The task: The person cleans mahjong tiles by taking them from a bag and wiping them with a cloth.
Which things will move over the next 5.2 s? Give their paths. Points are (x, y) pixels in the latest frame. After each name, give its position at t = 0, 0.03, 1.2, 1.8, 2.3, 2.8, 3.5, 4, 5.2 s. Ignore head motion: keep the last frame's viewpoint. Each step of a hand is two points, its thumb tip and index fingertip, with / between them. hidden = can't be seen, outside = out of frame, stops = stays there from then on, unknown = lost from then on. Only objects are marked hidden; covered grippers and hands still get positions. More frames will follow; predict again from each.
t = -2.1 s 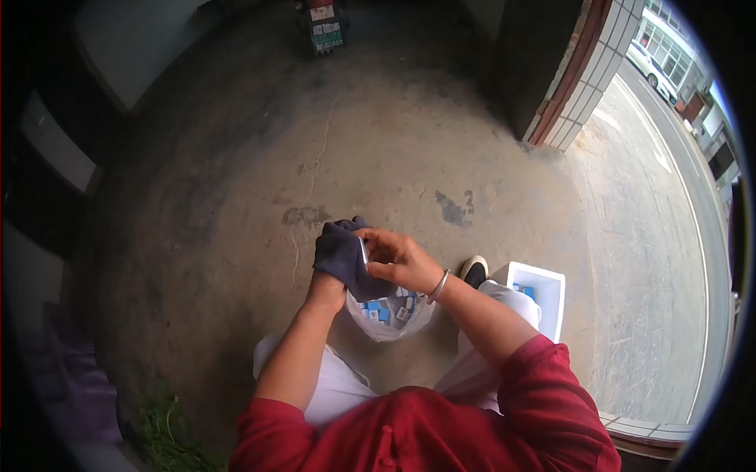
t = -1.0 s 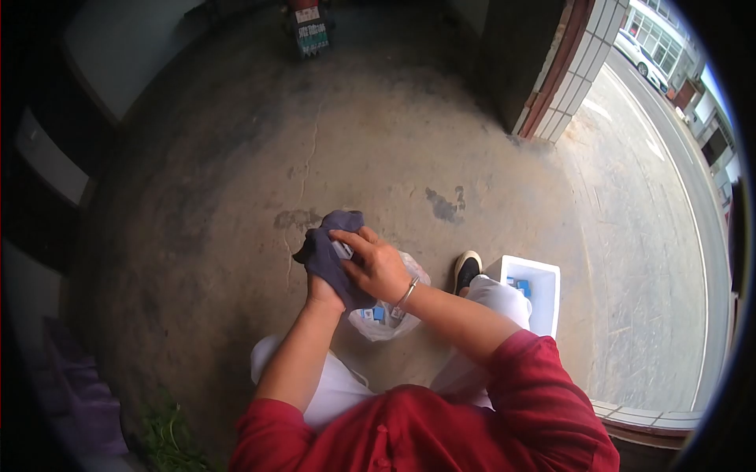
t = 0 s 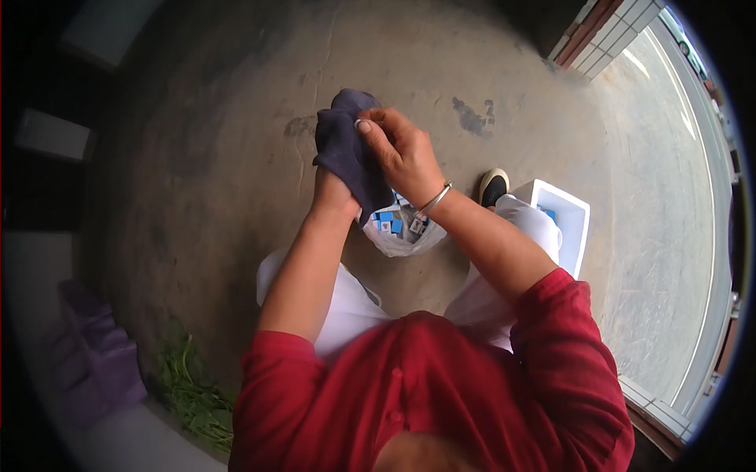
dark purple-grey cloth: (344, 144) (341, 147) (315, 135) (337, 144) (330, 135) (383, 124) (388, 213) (337, 237) (326, 165)
blue and white mahjong tile: (359, 124) (363, 124) (342, 176) (359, 143) (361, 176) (452, 170) (569, 172) (547, 272) hidden
left hand: (345, 116)/(368, 115) (342, 117)/(366, 115) (297, 125)/(333, 111) (370, 128)/(377, 121) (317, 132)/(354, 115) (341, 134)/(380, 118) (353, 174)/(411, 164) (284, 207)/(337, 187) (309, 159)/(322, 143)
right hand: (363, 128)/(366, 118) (360, 132)/(363, 118) (345, 172)/(336, 165) (355, 154)/(352, 133) (366, 193)/(363, 156) (389, 180)/(385, 160) (571, 177)/(573, 164) (546, 276)/(547, 272) (426, 206)/(426, 205)

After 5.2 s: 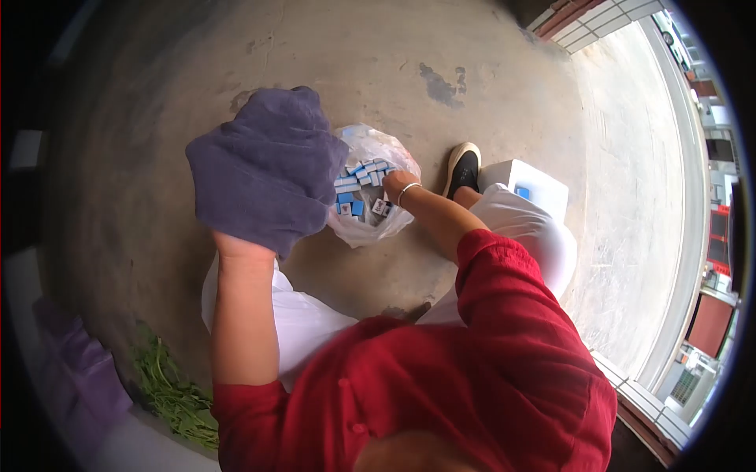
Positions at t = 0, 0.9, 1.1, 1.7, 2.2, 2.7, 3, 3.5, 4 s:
dark purple-grey cloth: (267, 169) (261, 182) (258, 178) (299, 202) (293, 186) (257, 198) (287, 177) (314, 194) (267, 194)
blue and white mahjong tile: hidden hidden (376, 179) (319, 154) (287, 149) (249, 152) (236, 152) (316, 161) (273, 146)
left hand: (243, 166)/(261, 138) (274, 173)/(270, 153) (282, 168)/(275, 148) (339, 192)/(331, 156) (235, 141)/(270, 128) (210, 167)/(244, 138) (201, 154)/(243, 125) (280, 151)/(313, 127) (242, 146)/(271, 134)
right hand: (391, 189)/(390, 188) (398, 181)/(398, 177) (375, 182)/(379, 177) (322, 158)/(332, 160) (330, 175)/(323, 142) (342, 179)/(336, 169) (384, 79)/(382, 109) (323, 135)/(329, 97) (286, 212)/(291, 178)

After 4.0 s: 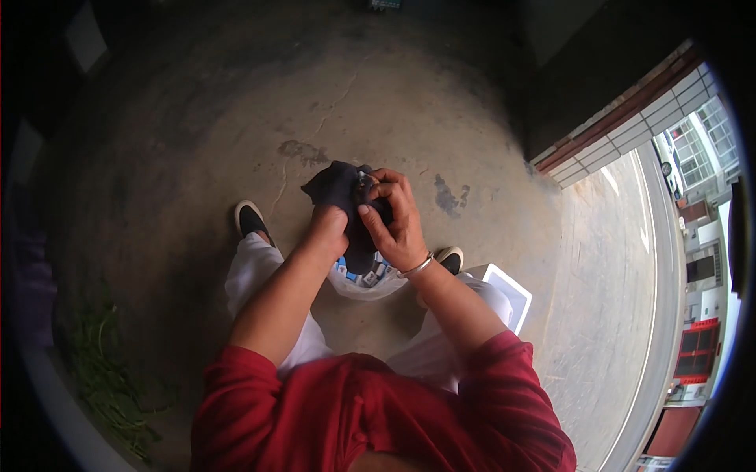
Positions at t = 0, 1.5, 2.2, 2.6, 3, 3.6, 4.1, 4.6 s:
dark purple-grey cloth: (348, 201) (353, 207) (350, 206) (374, 220) (353, 212) (356, 213) (367, 217) (363, 217)
blue and white mahjong tile: (361, 177) hidden (364, 180) (394, 205) (366, 186) hidden hidden hidden
left hand: (346, 168)/(362, 170) (343, 175)/(369, 177) (349, 175)/(367, 177) (374, 196)/(379, 191) (348, 175)/(365, 178) (351, 177)/(370, 175) (366, 190)/(374, 188) (359, 181)/(369, 187)
right hand: (359, 213)/(372, 195) (359, 222)/(364, 203) (370, 216)/(368, 203) (401, 187)/(398, 179) (373, 218)/(372, 204) (369, 216)/(372, 191) (396, 192)/(392, 185) (384, 207)/(385, 186)

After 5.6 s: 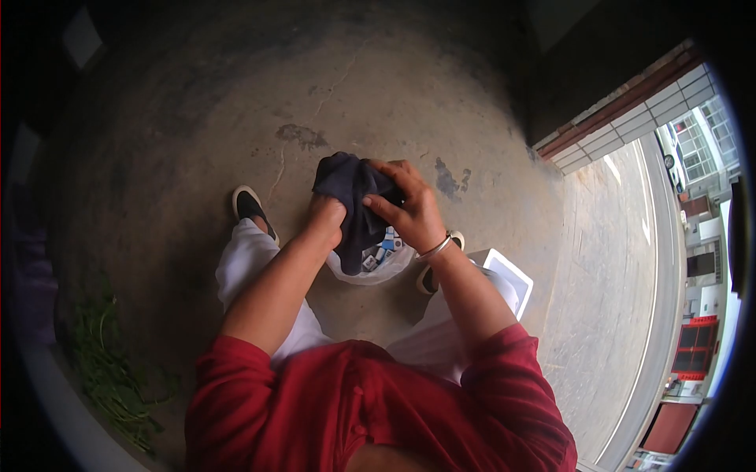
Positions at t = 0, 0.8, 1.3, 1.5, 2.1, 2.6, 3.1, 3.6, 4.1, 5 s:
dark purple-grey cloth: (352, 201) (355, 193) (354, 203) (350, 193) (356, 202) (357, 210) stops
blue and white mahjong tile: hidden hidden (362, 174) (361, 167) (371, 174) (373, 181) (384, 175) (385, 188) (389, 179) (381, 185)
left hand: (353, 163)/(359, 162) (365, 178)/(368, 171) (345, 159)/(357, 160) (346, 154)/(366, 156) (359, 175)/(373, 171) (354, 171)/(369, 175) (361, 174)/(372, 173) (367, 184)/(375, 179) (369, 182)/(381, 176) (371, 194)/(373, 187)
right hand: (373, 204)/(375, 166) (381, 200)/(383, 164) (390, 178)/(383, 167) (381, 189)/(383, 166) (380, 191)/(386, 165) (375, 197)/(383, 173) (383, 185)/(384, 170) (383, 202)/(384, 182) (394, 187)/(388, 176) (395, 185)/(381, 176)

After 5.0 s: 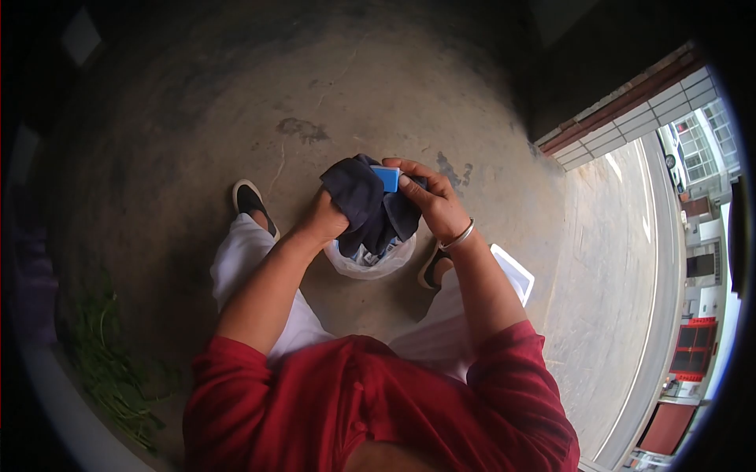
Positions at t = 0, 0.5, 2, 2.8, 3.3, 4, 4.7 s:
dark purple-grey cloth: (366, 203) (362, 202) (361, 199) (353, 188) (368, 189) (354, 178) (353, 176)
blue and white mahjong tile: (385, 178) (384, 177) (384, 179) (380, 194) (403, 170) (505, 258) hidden
left hand: (376, 187)/(377, 180) (379, 190)/(376, 176) (379, 190)/(375, 178) (373, 183)/(374, 181) (393, 198)/(395, 195) (356, 156)/(366, 150) (353, 157)/(359, 151)
right hand: (400, 178)/(385, 169) (390, 186)/(376, 169) (398, 173)/(380, 170) (378, 208)/(380, 175) (416, 169)/(396, 167) (508, 255)/(506, 253) (502, 205)/(502, 196)

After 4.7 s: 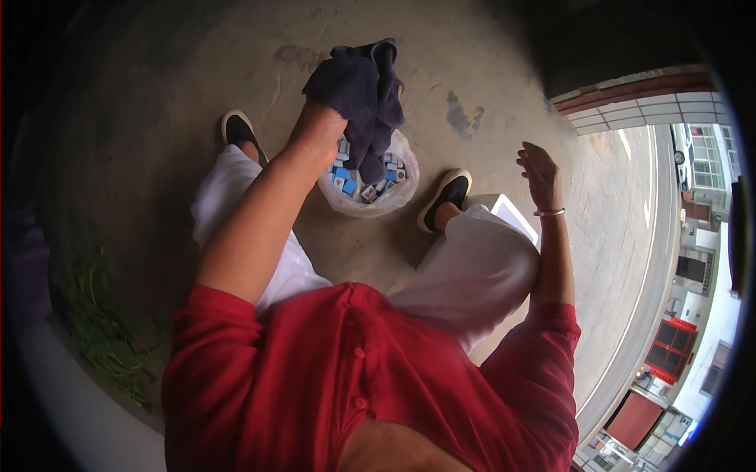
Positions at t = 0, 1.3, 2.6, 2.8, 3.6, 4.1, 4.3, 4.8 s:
dark purple-grey cloth: (359, 97) (355, 106) (354, 86) (348, 87) (350, 91) (320, 83) (350, 81) (350, 74)
blue and white mahjong tile: hidden hidden (404, 68) (391, 75) (388, 90) (373, 77) (346, 72) (337, 81)
left hand: (361, 73)/(368, 70) (366, 114)/(368, 107) (377, 80)/(363, 80) (378, 80)/(376, 88) (367, 95)/(364, 91) (353, 66)/(345, 71) (327, 59)/(331, 64) (330, 75)/(313, 67)
right hand: (524, 154)/(524, 144) (382, 201)/(380, 194) (414, 75)/(412, 63) (405, 80)/(402, 67) (380, 102)/(381, 81) (394, 79)/(393, 63) (366, 134)/(366, 110) (405, 83)/(384, 79)

